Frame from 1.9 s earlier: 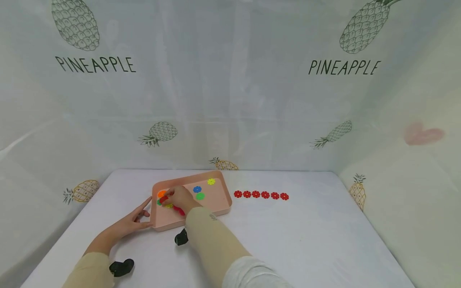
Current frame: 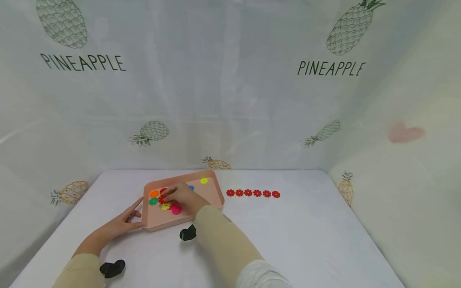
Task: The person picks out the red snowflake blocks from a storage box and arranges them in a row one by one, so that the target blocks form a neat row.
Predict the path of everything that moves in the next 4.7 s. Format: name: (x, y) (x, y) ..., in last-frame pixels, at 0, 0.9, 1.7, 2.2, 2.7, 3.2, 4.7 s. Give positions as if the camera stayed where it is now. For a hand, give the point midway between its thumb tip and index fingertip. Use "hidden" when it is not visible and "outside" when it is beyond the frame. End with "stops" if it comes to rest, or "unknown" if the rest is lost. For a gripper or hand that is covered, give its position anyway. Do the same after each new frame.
red snowflake block: (161, 200) (188, 190) (211, 188) (226, 187) (238, 187) (254, 190) (285, 188)
right hand: (159, 199) (185, 190) (209, 187) (224, 187) (237, 187) (252, 190) (286, 188)

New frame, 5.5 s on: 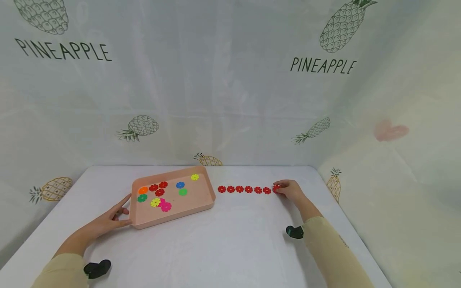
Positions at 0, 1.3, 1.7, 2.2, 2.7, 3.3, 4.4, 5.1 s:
right hand: (277, 189) (278, 189) (278, 189) (277, 187) (265, 182) (241, 184) (196, 189) (172, 192)

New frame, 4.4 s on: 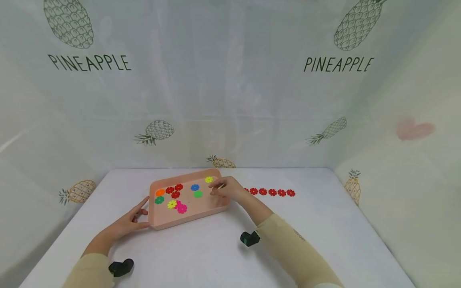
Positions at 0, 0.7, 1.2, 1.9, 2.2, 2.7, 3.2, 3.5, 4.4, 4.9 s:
red snowflake block: (176, 194) (176, 194) (176, 194) (176, 194) (175, 194) (175, 195) (176, 194) (177, 194) (178, 196) (187, 193)
right hand: (211, 191) (187, 194) (181, 194) (172, 195) (171, 198) (172, 198) (172, 198) (173, 197) (175, 197) (183, 195)

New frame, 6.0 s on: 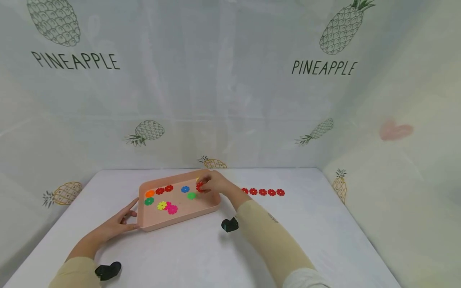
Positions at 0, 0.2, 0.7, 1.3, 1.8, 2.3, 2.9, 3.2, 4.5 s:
red snowflake block: (200, 186) (204, 187) (210, 188) (222, 193) (230, 195) (244, 197) (262, 195) (271, 193) (291, 192)
right hand: (198, 188) (201, 187) (207, 190) (219, 195) (228, 197) (242, 199) (262, 196) (271, 196) (293, 195)

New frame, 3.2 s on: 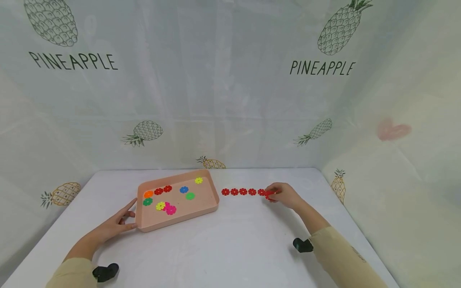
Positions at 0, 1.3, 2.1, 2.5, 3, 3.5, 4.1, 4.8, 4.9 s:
red snowflake block: (269, 194) (289, 192) stops
right hand: (269, 196) (292, 195) (292, 190) (292, 191) (292, 192) (291, 192) (290, 189) (269, 184) (263, 184)

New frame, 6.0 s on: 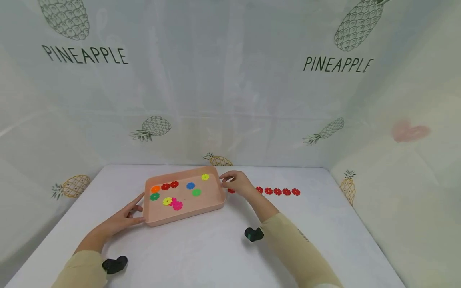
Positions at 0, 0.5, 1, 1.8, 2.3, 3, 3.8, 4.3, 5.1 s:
right hand: (220, 183) (202, 185) (184, 188) (173, 189) stops

